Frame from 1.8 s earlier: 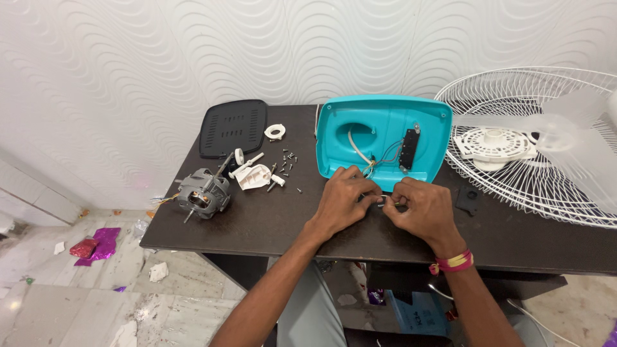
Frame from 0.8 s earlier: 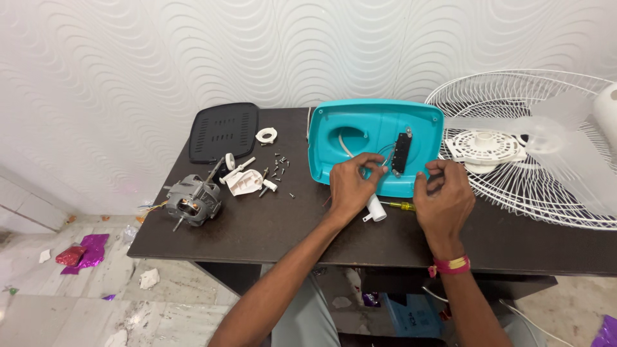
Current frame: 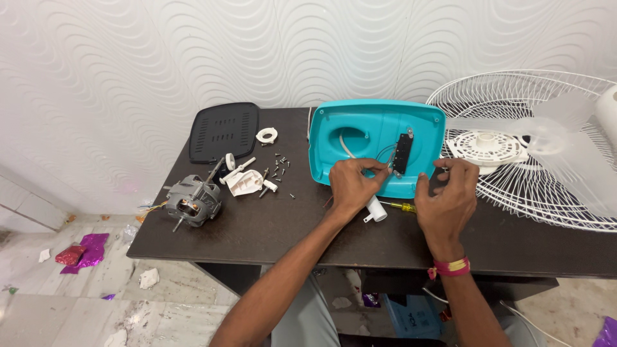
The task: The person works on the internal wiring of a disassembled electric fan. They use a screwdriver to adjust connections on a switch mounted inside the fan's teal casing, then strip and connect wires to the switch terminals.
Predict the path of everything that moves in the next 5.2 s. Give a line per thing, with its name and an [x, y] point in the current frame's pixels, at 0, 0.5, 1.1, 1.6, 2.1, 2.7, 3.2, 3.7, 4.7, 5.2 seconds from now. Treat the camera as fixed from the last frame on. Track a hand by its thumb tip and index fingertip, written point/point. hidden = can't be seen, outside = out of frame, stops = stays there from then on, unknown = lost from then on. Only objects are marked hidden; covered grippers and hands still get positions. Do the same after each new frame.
bunch of thin electrical wires: [387, 167] [387, 167] [388, 167] [389, 168] [389, 167] [389, 167] [391, 171] [397, 176] [398, 181] [392, 177]
left hand: [386, 169]/[384, 166] [386, 170]/[384, 168] [387, 170]/[385, 167] [385, 171]/[385, 168] [386, 170]/[386, 168] [385, 170]/[384, 166] [389, 172]/[390, 169] [397, 179]/[395, 175] [392, 185]/[394, 182] [386, 177]/[389, 174]
right hand: [421, 177]/[437, 166] [417, 175]/[439, 160] [418, 175]/[440, 160] [417, 175]/[440, 160] [417, 175]/[440, 161] [418, 176]/[441, 160] [411, 174]/[419, 162] [402, 177]/[406, 174] [405, 177]/[403, 193] [396, 182]/[400, 173]

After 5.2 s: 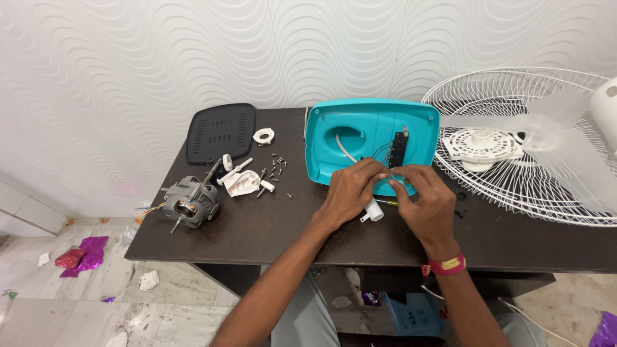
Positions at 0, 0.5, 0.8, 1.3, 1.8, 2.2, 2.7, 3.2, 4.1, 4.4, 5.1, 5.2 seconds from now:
bunch of thin electrical wires: [388, 174] [391, 178] [391, 182] [393, 180] [388, 178] [392, 182] [390, 178] [391, 179] [392, 179] [389, 181] [395, 186] [395, 186]
left hand: [382, 175]/[385, 172] [388, 182]/[387, 178] [388, 188]/[386, 182] [383, 185]/[387, 182] [382, 176]/[383, 175] [389, 188]/[386, 182] [382, 179]/[384, 179] [385, 182]/[384, 179] [385, 185]/[387, 183] [383, 180]/[385, 180] [393, 195]/[391, 188] [392, 196]/[392, 190]
right hand: [392, 180]/[396, 171] [397, 176]/[397, 177] [398, 179]/[398, 183] [400, 177]/[396, 190] [392, 182]/[394, 177] [398, 183]/[400, 184] [402, 182]/[401, 183] [396, 182]/[399, 179] [405, 185]/[406, 178] [395, 188]/[394, 182] [399, 183]/[400, 190] [400, 183]/[402, 191]

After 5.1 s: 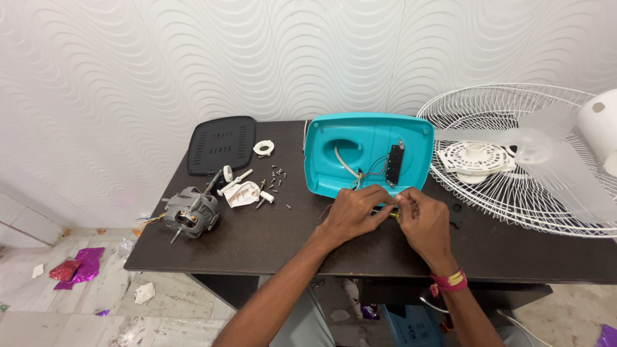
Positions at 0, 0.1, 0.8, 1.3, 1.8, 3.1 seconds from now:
white cylindrical capacitor: [365, 227] [365, 228] [364, 229] [365, 229] [365, 229] [362, 209]
bunch of thin electrical wires: [393, 198] [394, 198] [388, 193] [392, 205] [390, 194] [355, 179]
left hand: [391, 206]/[389, 200] [391, 208]/[391, 201] [385, 197]/[383, 194] [388, 208]/[387, 201] [385, 197]/[385, 194] [359, 167]/[357, 166]
right hand: [398, 195]/[399, 201] [398, 194]/[401, 203] [393, 195]/[395, 191] [404, 201]/[397, 214] [393, 204]/[399, 196] [424, 171]/[419, 184]

